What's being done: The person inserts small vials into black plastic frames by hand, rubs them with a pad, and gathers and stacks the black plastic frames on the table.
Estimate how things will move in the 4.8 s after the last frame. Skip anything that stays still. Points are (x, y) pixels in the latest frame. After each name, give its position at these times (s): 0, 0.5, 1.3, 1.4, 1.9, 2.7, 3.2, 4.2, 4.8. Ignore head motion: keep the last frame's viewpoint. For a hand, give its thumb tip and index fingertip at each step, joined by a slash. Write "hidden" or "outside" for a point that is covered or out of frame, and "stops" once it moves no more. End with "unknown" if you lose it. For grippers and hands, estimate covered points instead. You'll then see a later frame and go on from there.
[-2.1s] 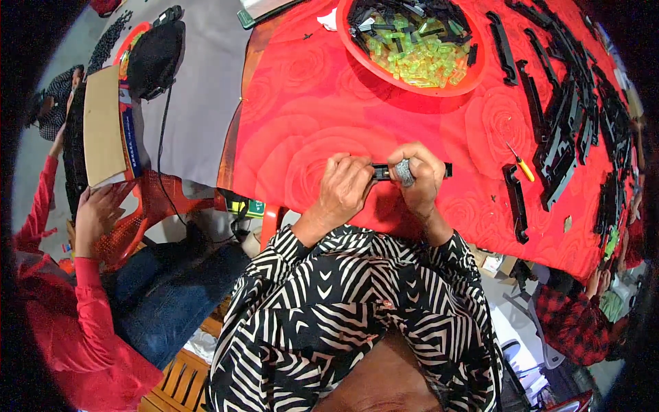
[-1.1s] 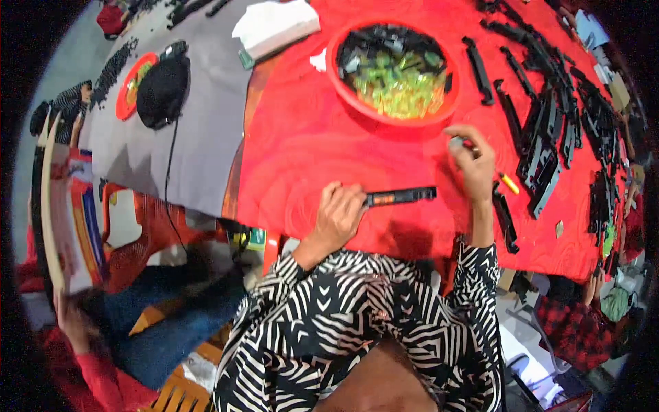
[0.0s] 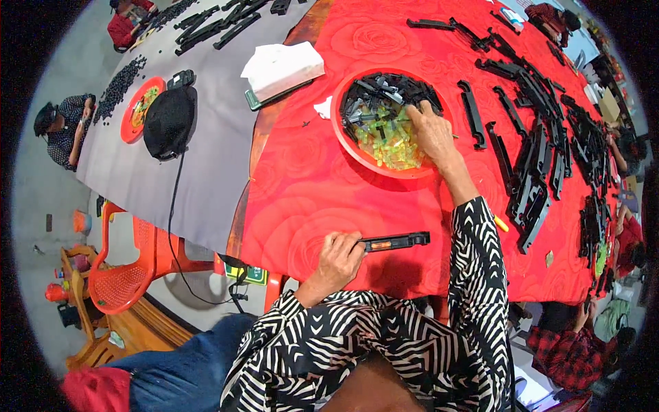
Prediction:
tool with gray padded handle: (400, 160) (374, 217) (412, 262) (412, 263) (417, 241) (403, 239) (404, 241) (419, 238) (427, 236)
small black plastic cover: hidden (355, 229) (377, 262) (377, 264) (377, 239) (381, 239) (385, 239) (390, 240) hidden
left hand: (363, 254)/(361, 245) (352, 232)/(353, 240) (368, 269)/(363, 269) (370, 272)/(366, 272) (356, 257)/(355, 245) (374, 253)/(374, 240) stops
right hand: (415, 123)/(413, 114) (375, 235)/(372, 223) (388, 260)/(392, 259) (390, 260)/(393, 262) (402, 238)/(406, 242) (396, 237)/(401, 239) (398, 238)/(402, 241) (402, 252)/(400, 241) (449, 222)/(422, 217)

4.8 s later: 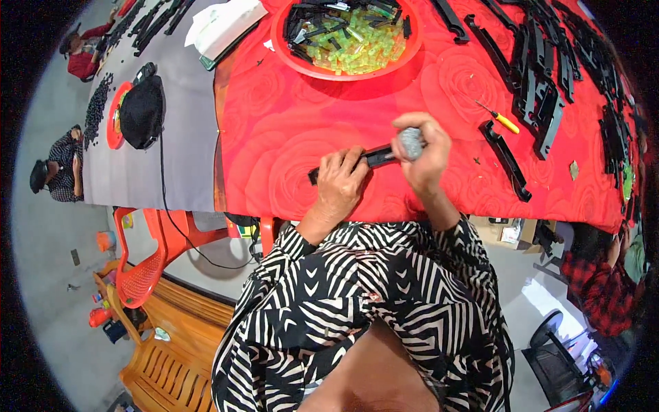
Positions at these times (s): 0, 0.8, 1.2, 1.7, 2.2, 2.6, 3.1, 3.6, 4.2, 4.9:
tool with gray padded handle: (410, 143) hidden hidden hidden hidden (421, 120) (392, 142) (388, 142) (394, 139) (382, 142)
right hand: (432, 122)/(398, 122) (381, 151)/(392, 134) (381, 158)/(395, 139) (389, 153)/(400, 136) (390, 152)/(402, 135) (433, 88)/(430, 127) (416, 111)/(407, 149) (406, 117)/(397, 149) (418, 115)/(404, 147) (402, 118)/(390, 149)

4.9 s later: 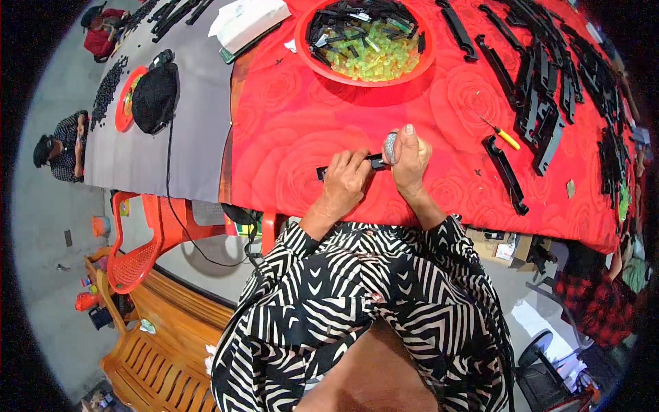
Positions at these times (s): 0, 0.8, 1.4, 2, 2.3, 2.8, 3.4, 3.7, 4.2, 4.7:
black plastic frame with vial: (372, 163) (364, 160) (333, 163) (339, 156) (352, 163) stops
tool with gray padded handle: (391, 147) (439, 134) (445, 152) (463, 161) (454, 147) (393, 144) (389, 143) (386, 143) (388, 145) (383, 145)
left hand: (362, 174)/(366, 164) (362, 170)/(361, 164) (325, 167)/(320, 156) (328, 152)/(335, 142) (341, 173)/(343, 154) (354, 176)/(359, 159) (353, 175)/(355, 163) (357, 173)/(358, 162) (357, 173)/(360, 166) (358, 174)/(362, 167)
right hand: (412, 126)/(398, 155) (468, 115)/(454, 143) (459, 131)/(453, 156) (482, 143)/(472, 168) (486, 136)/(464, 159) (408, 122)/(393, 118) (400, 127)/(390, 121) (396, 125)/(386, 123) (399, 128)/(388, 126) (390, 128)/(380, 127)

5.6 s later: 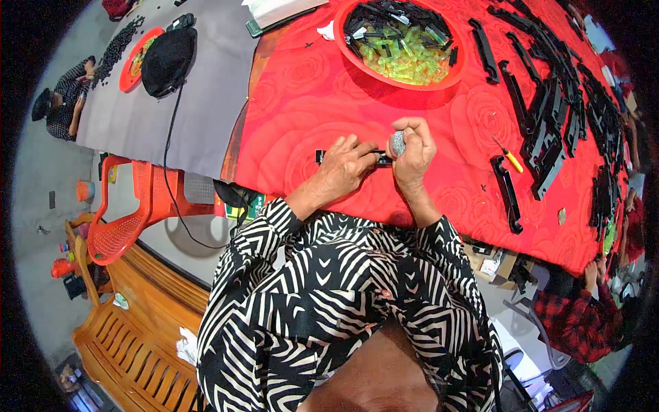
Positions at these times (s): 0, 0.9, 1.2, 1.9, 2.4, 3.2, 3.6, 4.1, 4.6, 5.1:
black plastic frame with vial: (372, 158) (304, 124) (196, 99) (192, 113) stops
tool with gray padded handle: (397, 143) (430, 158) (426, 158) (463, 131) (488, 118) (519, 103) hidden hidden hidden hidden
long black plastic frame: (516, 98) (516, 98) (516, 98) (516, 98) (517, 102) (521, 95) (558, 91) (577, 67) (559, 42) (559, 41)
left hand: (368, 166)/(374, 157) (307, 137)/(301, 132) (200, 105)/(195, 106) (218, 108)/(201, 100) (360, 200)/(363, 163) (429, 211)/(440, 191) (501, 151)/(500, 151) (481, 173)/(484, 169) (447, 210)/(439, 208) (436, 210)/(436, 205)
right hand: (409, 128)/(397, 128) (443, 144)/(437, 137) (434, 142)/(426, 139) (457, 120)/(454, 121) (482, 67)/(500, 73) (529, 94)/(525, 91) (572, 115)/(568, 119) (582, 74)/(587, 79) (570, 56)/(574, 57) (573, 61)/(572, 59)

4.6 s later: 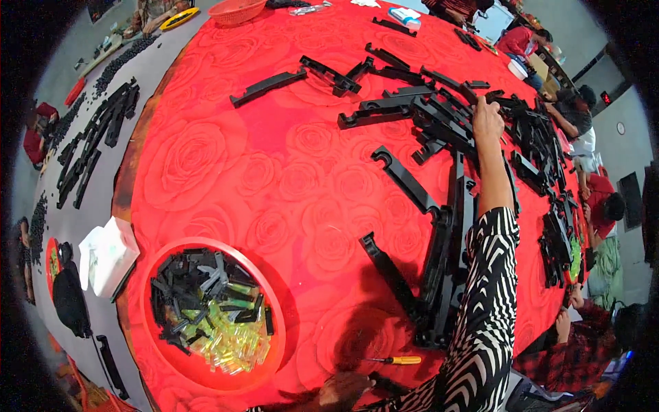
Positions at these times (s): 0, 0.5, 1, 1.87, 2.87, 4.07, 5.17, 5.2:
long black plastic frame: (458, 93) (459, 89) (480, 199) (395, 63) (432, 232) (302, 167) (486, 348) (486, 347)
long black plastic frame: (391, 387) (391, 387) (391, 387) (391, 387) (391, 387) (391, 387) (406, 389) (406, 390)
bunch of black plastic frames: (427, 118) (436, 126) (421, 160) (422, 160) (387, 235) (381, 253) stops
left hand: (358, 388)/(352, 385) (351, 384)/(351, 377) (372, 385)/(375, 378) (374, 389)/(379, 383) (377, 366)/(380, 362) (369, 379)/(374, 370) (372, 375)/(387, 370) (374, 377)/(391, 373)
right hand: (478, 107)/(483, 104) (483, 110)/(481, 106) (503, 210)/(502, 199) (425, 79)/(426, 79) (457, 252)/(457, 234) (311, 157)/(315, 143) (483, 363)/(474, 367) (482, 363)/(474, 367)

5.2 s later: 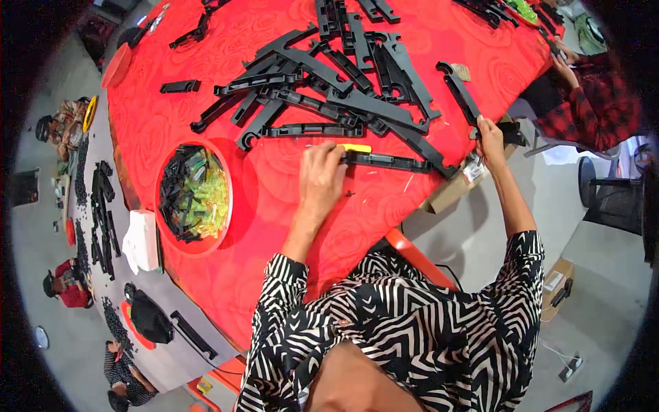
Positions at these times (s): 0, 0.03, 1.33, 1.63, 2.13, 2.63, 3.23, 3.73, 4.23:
long black plastic frame: (462, 97) (461, 97) (409, 106) (404, 144) (472, 100) (469, 93) (479, 89) outside outside
long black plastic frame: (383, 161) (382, 161) (401, 177) (418, 181) (469, 134) (487, 102) (487, 102) (487, 102) hidden
left hand: (340, 166)/(340, 149) (343, 167)/(345, 149) (382, 189)/(382, 169) (398, 182)/(404, 164) (420, 157)/(430, 136) (365, 180)/(366, 170) (365, 174)/(362, 168) (404, 202)/(410, 192) (414, 206)/(418, 197)
right hand: (478, 116)/(474, 126) (478, 117)/(474, 127) (442, 136)/(438, 131) (435, 172)/(441, 156) (482, 138)/(484, 131) (491, 116)/(496, 110) (506, 108)/(507, 100) outside/(430, 3) outside

